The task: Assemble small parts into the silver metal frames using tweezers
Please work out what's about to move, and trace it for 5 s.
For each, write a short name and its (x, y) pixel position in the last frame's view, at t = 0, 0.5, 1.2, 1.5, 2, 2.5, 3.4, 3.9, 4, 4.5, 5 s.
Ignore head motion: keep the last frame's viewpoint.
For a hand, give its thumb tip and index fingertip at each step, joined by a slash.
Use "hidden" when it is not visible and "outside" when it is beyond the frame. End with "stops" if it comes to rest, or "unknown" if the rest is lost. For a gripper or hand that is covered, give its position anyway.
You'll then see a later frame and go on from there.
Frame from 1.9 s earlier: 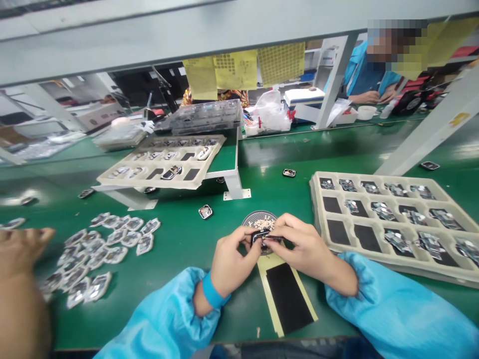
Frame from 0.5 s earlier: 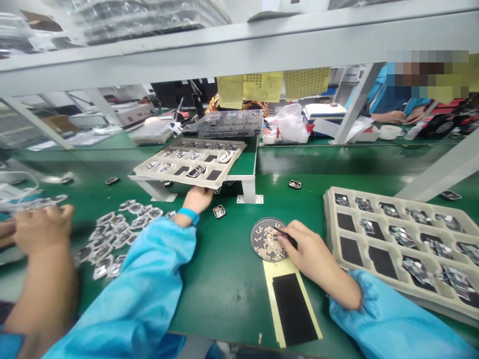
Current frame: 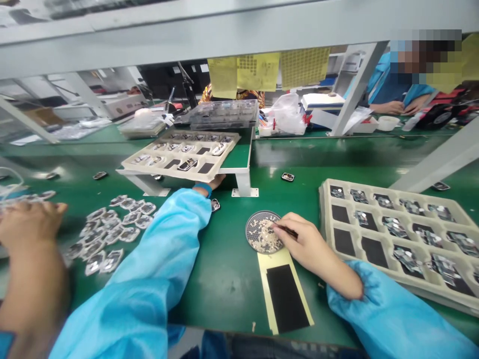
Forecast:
black tweezers: (286, 230) (287, 246) (293, 244) (292, 245) (290, 246) (292, 249) (301, 248) (300, 247) (299, 244) (296, 236) (390, 200)
silver metal frame: hidden (261, 242) (257, 255) (258, 255) (259, 255) (258, 255) (266, 254) (266, 255) (267, 255) (269, 252) (266, 239)
left hand: (231, 172)/(227, 167) (266, 239)/(270, 233) (259, 253)/(271, 247) (259, 254)/(272, 247) (260, 254)/(271, 248) (258, 259)/(271, 247) (268, 264)/(278, 243) (269, 266)/(279, 243) (268, 266)/(279, 244) (271, 260)/(282, 237) (263, 242)/(271, 226)
right hand: (277, 228)/(273, 233) (277, 255)/(276, 256) (280, 251)/(279, 253) (278, 250)/(272, 246) (276, 251)/(269, 246) (276, 258)/(271, 250) (278, 255)/(274, 247) (278, 253)/(274, 248) (279, 250)/(275, 248) (276, 242)/(277, 239) (374, 202)/(368, 204)

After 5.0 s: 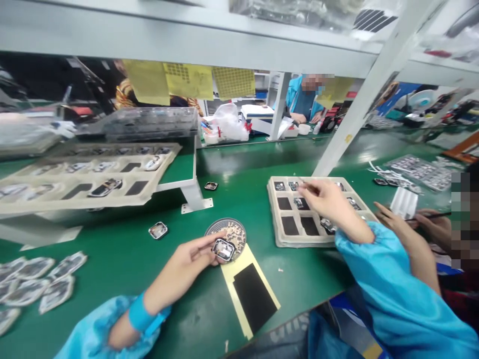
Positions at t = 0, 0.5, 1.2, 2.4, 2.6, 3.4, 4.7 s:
black tweezers: (308, 186) (303, 196) (239, 231) (241, 227) (234, 233) stops
silver metal frame: (223, 249) (212, 256) (210, 243) (218, 243) (220, 247) (219, 249) (151, 215)
small circuit board: hidden (298, 202) (221, 252) (218, 244) (220, 247) (219, 249) (151, 215)
left hand: (220, 254)/(227, 235) (223, 254)/(220, 245) (203, 234)/(214, 229) (221, 249)/(223, 230) (225, 250)/(227, 234) (224, 248)/(225, 241) (152, 210)/(150, 204)
right hand: (300, 190)/(298, 192) (300, 203)/(303, 200) (223, 250)/(225, 250) (223, 243)/(228, 235) (222, 247)/(225, 243) (219, 246)/(222, 244) (232, 232)/(230, 236)

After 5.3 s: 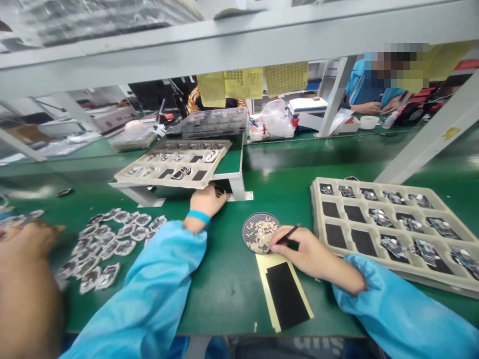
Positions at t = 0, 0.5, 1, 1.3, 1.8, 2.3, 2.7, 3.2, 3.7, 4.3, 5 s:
black tweezers: (285, 236) (279, 243) (299, 226) (289, 232) (284, 232) (285, 232) (288, 229) (377, 173) (356, 177) (276, 233) (274, 223)
silver metal frame: (219, 190) (254, 234) (254, 240) (254, 241) (256, 241) (256, 241) (254, 239) (254, 235) (251, 235) (249, 235) (254, 231)
small circuit board: hidden hidden hidden hidden hidden hidden hidden hidden (348, 187) (254, 244) (255, 233)
left hand: (231, 194)/(224, 188) (256, 244)/(261, 224) (265, 247)/(259, 232) (257, 238)/(259, 233) (257, 238)/(259, 232) (256, 241)/(260, 231) (256, 240)/(259, 228) (253, 229)/(256, 222) (258, 238)/(253, 223) (246, 223)/(252, 225) (258, 240)/(257, 221)
right hand: (271, 245)/(270, 246) (271, 254)/(270, 253) (283, 234)/(281, 232) (274, 238)/(270, 235) (271, 236)/(266, 233) (270, 241)/(267, 236) (274, 237)/(274, 235) (352, 183)/(345, 188) (344, 182)/(346, 179) (258, 241)/(263, 248) (259, 231)/(263, 240)

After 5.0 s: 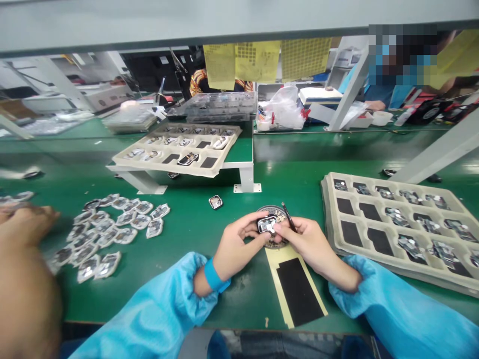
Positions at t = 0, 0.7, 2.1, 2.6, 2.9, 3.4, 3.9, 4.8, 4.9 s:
black tweezers: (290, 218) (292, 218) (283, 232) (280, 217) (294, 216) (298, 238) (297, 240) (311, 230) (311, 230)
silver metal frame: (267, 225) (267, 227) (263, 232) (226, 190) hidden hidden hidden hidden hidden
silver metal frame: hidden hidden hidden hidden hidden (267, 217) (271, 231) stops
small circuit board: (268, 227) (267, 227) (263, 232) (226, 190) hidden hidden hidden hidden hidden
left hand: (271, 235)/(269, 215) (271, 233)/(268, 216) (265, 234)/(274, 224) (226, 192)/(226, 187) (217, 185)/(212, 182) (276, 233)/(265, 209) (273, 243)/(276, 218) (274, 230)/(272, 225) (274, 231)/(272, 225)
right hand: (274, 226)/(276, 235) (273, 227)/(279, 228) (277, 237)/(269, 232) (279, 221)/(276, 221) (289, 222)/(289, 230) (288, 250)/(284, 248) (289, 248)/(287, 249) (294, 234)/(291, 228) (293, 234)/(290, 227)

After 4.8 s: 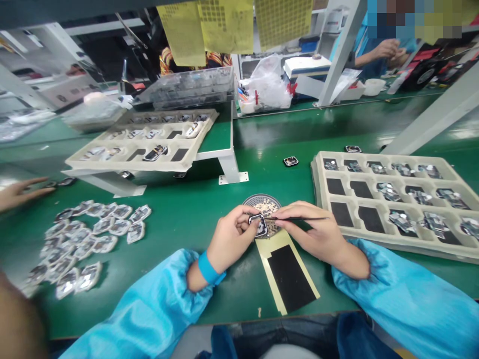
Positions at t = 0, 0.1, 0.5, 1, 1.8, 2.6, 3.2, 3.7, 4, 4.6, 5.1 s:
black tweezers: (298, 218) (298, 219) (298, 220) (304, 231) (310, 209) (408, 180) (403, 167) (290, 203) (289, 197) stops
silver metal frame: (258, 225) (258, 226) (257, 225) (255, 223) (263, 225) (259, 226) (269, 221) (256, 206) (261, 207) stops
small circuit board: hidden hidden hidden hidden hidden hidden (386, 174) (263, 218) (264, 208) stops
left hand: (261, 221)/(259, 216) (261, 222)/(259, 216) (258, 223)/(258, 213) (263, 226)/(252, 215) (268, 228)/(263, 217) (267, 219)/(261, 213) (266, 210)/(271, 207) (257, 210)/(256, 193) (265, 221)/(260, 194) (268, 221)/(262, 197) (266, 219)/(261, 198)
right hand: (280, 224)/(276, 218) (280, 224)/(275, 218) (282, 230)/(277, 222) (283, 232)/(281, 229) (293, 210)/(295, 208) (391, 189)/(390, 187) (385, 173)/(377, 166) (272, 212)/(272, 208) (272, 208)/(273, 210) (272, 209)/(276, 217) (270, 213)/(276, 210)

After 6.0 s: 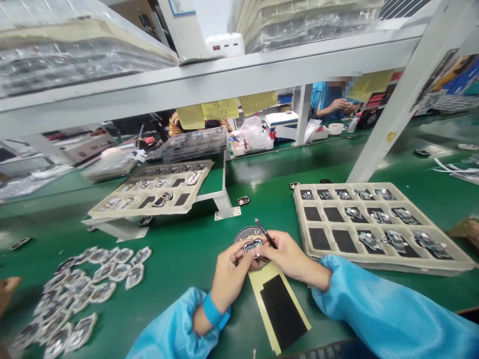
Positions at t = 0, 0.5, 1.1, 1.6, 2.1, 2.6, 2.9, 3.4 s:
black tweezers: (266, 233) (265, 231) (281, 238) (280, 243) (276, 235) (274, 243) (269, 250) (263, 238)
silver metal frame: (253, 246) (245, 242) (252, 242) (253, 243) (256, 253) (254, 249) (253, 249) (210, 227)
small circuit board: (253, 246) (246, 242) (252, 242) (253, 243) (256, 253) (233, 240) (223, 235) (210, 227)
left hand: (258, 248)/(259, 240) (246, 240)/(251, 238) (246, 241)/(254, 237) (249, 242)/(257, 237) (255, 248)/(261, 250) (253, 252)/(258, 246) (253, 251)/(258, 246) (206, 222)/(211, 224)
right hand: (253, 249)/(256, 248) (255, 240)/(256, 244) (271, 243)/(263, 241) (273, 246)/(265, 249) (258, 246)/(259, 238) (260, 249)/(260, 251) (260, 253)/(255, 251) (259, 238)/(259, 245)

